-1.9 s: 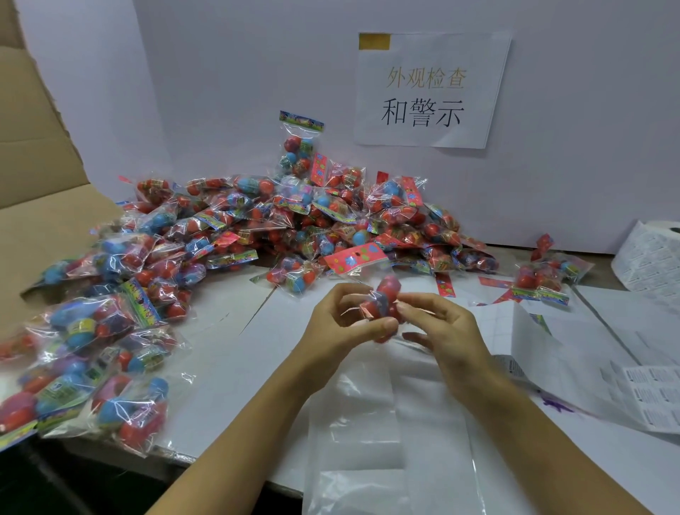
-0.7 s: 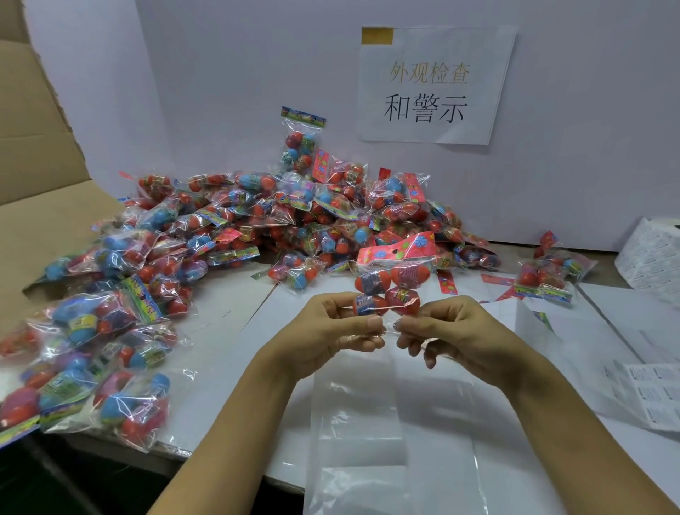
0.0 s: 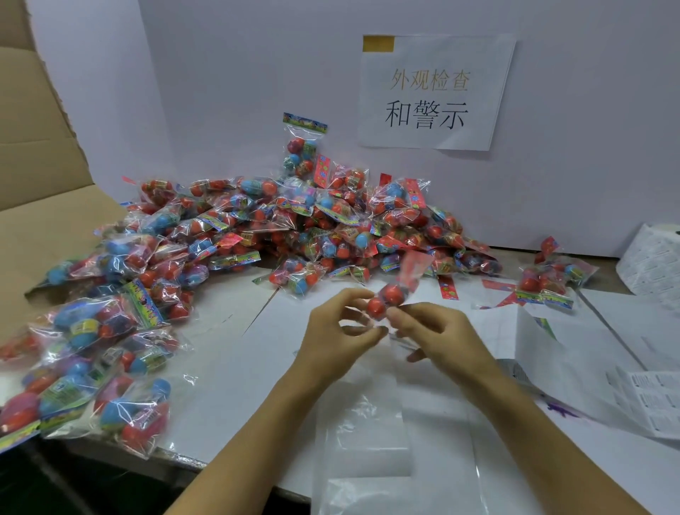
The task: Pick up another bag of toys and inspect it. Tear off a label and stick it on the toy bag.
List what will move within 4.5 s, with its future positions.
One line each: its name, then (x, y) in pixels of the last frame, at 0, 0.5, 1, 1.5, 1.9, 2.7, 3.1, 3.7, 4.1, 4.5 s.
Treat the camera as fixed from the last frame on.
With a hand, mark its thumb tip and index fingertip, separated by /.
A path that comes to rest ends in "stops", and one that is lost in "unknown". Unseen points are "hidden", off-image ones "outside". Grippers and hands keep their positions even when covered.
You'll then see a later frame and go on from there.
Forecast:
toy egg bag with red header: (393, 294) (392, 278) (382, 279) (377, 315) (386, 335) (304, 299) (317, 303) (306, 302) stops
white label backing strip: (367, 425) (367, 425) (367, 425) (367, 425) (367, 425) (367, 425) (394, 410) (365, 400) (359, 401) (356, 406)
left hand: (384, 328)/(375, 299) (387, 304)/(377, 313) (370, 312)/(386, 321) (368, 299)/(373, 307) (381, 312)/(384, 309) (314, 308)/(272, 286) (341, 312)/(322, 297) (374, 318)/(378, 304) (385, 321)/(379, 301) (388, 330)/(388, 312)
right hand: (387, 311)/(393, 320) (396, 312)/(395, 292) (413, 321)/(417, 276) (392, 328)/(385, 313) (392, 324)/(387, 330) (398, 318)/(400, 320) (394, 337)/(395, 311) (391, 327)/(408, 274) (384, 328)/(397, 303) (386, 330)/(392, 316)

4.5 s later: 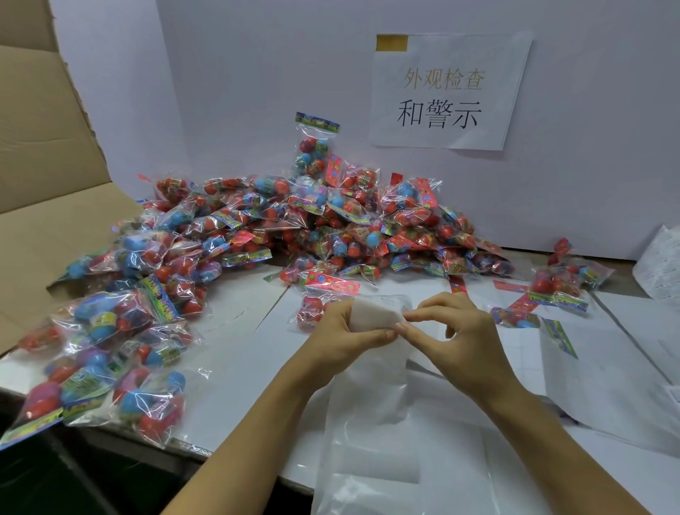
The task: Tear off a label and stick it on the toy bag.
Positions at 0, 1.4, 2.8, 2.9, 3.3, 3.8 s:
small white sticker label: (405, 314) (426, 316) (411, 312) (402, 313) (394, 315) (410, 286)
left hand: (400, 328)/(400, 311) (398, 334)/(386, 300) (374, 297)/(385, 298) (370, 297)/(382, 296) (387, 315)/(401, 322) (345, 323)/(334, 290)
right hand: (397, 328)/(403, 315) (429, 317)/(433, 321) (411, 312)/(412, 313) (409, 315)/(409, 316) (396, 321)/(399, 315) (410, 310)/(416, 287)

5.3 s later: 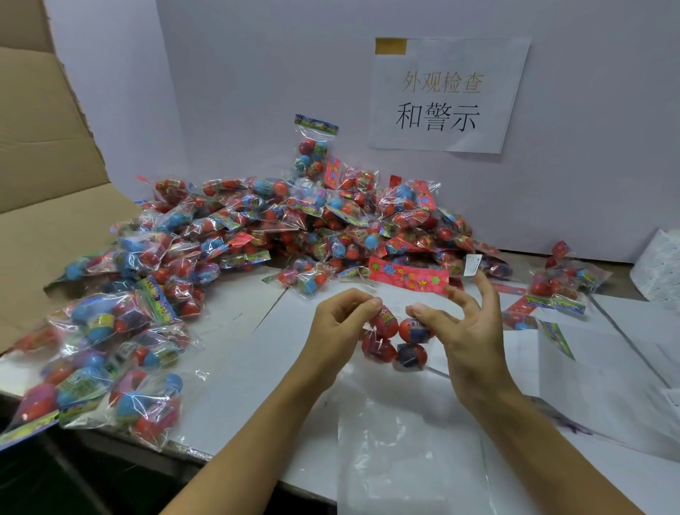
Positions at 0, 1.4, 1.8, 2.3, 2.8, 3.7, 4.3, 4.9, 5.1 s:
toy egg bag with red header: (399, 319) (374, 282) (378, 284) (375, 285) (374, 283) (369, 282) (374, 285) (385, 292) (393, 325)
small white sticker label: (473, 264) (394, 323) (397, 323) (393, 321) (393, 322) (388, 320) (393, 321) (403, 335) (417, 363)
left hand: (376, 298)/(388, 311) (379, 291)/(375, 283) (396, 318)/(380, 285) (400, 322)/(378, 286) (398, 320)/(378, 285) (383, 306)/(373, 288) (400, 328)/(380, 290) (398, 317)/(387, 301) (393, 295)/(397, 322)
right hand: (411, 305)/(468, 260) (402, 320)/(406, 327) (403, 321)/(408, 324) (397, 318)/(408, 321) (398, 315)/(417, 311) (395, 316)/(400, 316) (401, 310)/(406, 318) (418, 296)/(415, 304) (414, 299)/(411, 311)

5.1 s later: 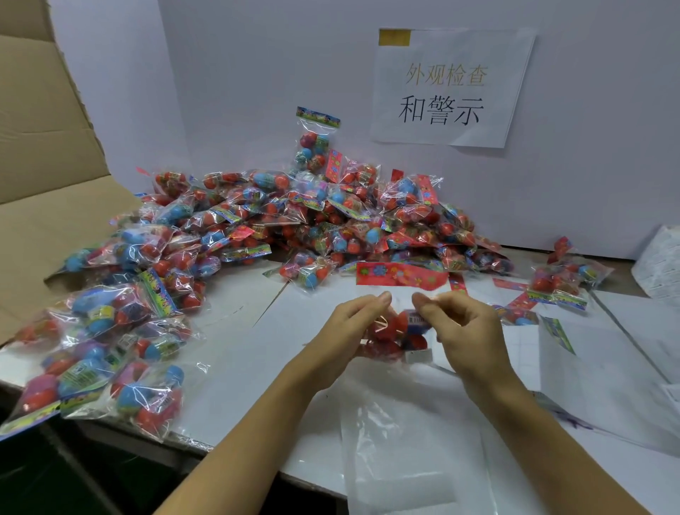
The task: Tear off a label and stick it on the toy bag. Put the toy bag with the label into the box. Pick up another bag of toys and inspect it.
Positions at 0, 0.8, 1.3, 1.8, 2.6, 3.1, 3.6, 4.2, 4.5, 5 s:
toy egg bag with red header: (395, 319) (517, 378) hidden hidden hidden hidden hidden hidden hidden hidden
small white sticker label: (419, 357) (518, 441) hidden hidden hidden hidden hidden hidden hidden hidden
toy egg bag with blue-green header: (305, 269) (305, 269) (305, 269) (305, 269) (310, 271) (359, 236) (418, 276) (403, 326) stops
right hand: (416, 293)/(413, 305) (536, 389)/(538, 396) unknown

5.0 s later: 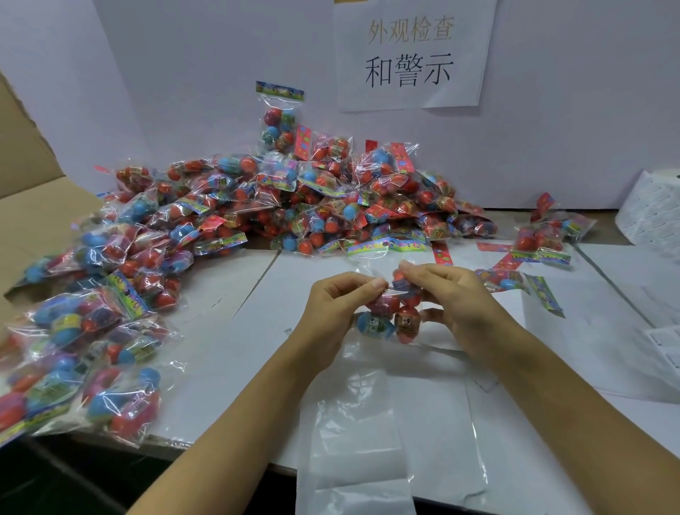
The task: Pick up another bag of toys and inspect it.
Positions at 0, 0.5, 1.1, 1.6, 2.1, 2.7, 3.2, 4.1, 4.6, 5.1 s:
toy egg bag with blue-green header: (389, 297) (391, 291) (380, 267) (398, 254) (393, 257) (389, 248) (393, 244) (382, 254) (374, 252) (389, 264)
left hand: (383, 281)/(390, 292) (376, 275)/(392, 282) (376, 272)/(372, 272) (370, 270)/(365, 257) (375, 276)/(373, 264) (366, 266)/(364, 258) (385, 290)/(376, 260) (373, 303)/(380, 303) (374, 293)/(375, 298) (392, 306)/(397, 290)
right hand: (400, 261)/(389, 282) (403, 267)/(399, 278) (417, 253)/(426, 252) (397, 277)/(399, 262) (399, 276)/(394, 262) (391, 269)/(389, 256) (388, 287)/(394, 267) (408, 297)/(391, 303) (402, 281)/(436, 294) (385, 278)/(379, 292)

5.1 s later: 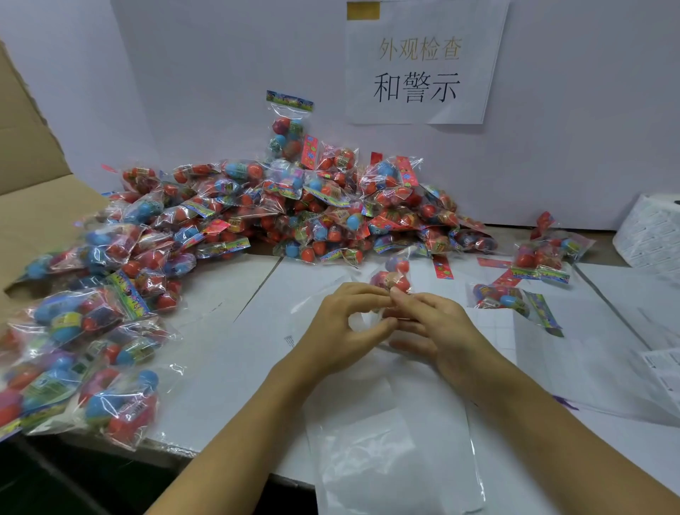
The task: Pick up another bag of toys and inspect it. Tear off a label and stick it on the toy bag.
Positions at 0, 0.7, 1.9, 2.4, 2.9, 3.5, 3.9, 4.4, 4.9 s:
white label backing strip: (361, 419) (361, 419) (361, 419) (361, 419) (361, 419) (335, 383) (352, 388) (344, 394) (339, 396)
toy egg bag with blue-green header: (393, 276) (386, 263) (396, 294) (384, 334) (423, 345) (431, 354) stops
left hand: (394, 318)/(399, 301) (382, 297)/(381, 303) (392, 298)/(388, 313) (381, 306)/(379, 290) (316, 269)/(302, 282) (354, 312)/(352, 272) (370, 298)/(378, 287) (352, 325)/(378, 294) (369, 326)/(380, 301)
right hand: (389, 289)/(381, 302) (388, 298)/(387, 301) (410, 275)/(400, 296) (388, 302)/(392, 318) (410, 312)/(418, 329) (428, 280)/(436, 260) (401, 297)/(398, 289) (388, 308)/(389, 279) (399, 302)/(395, 279)

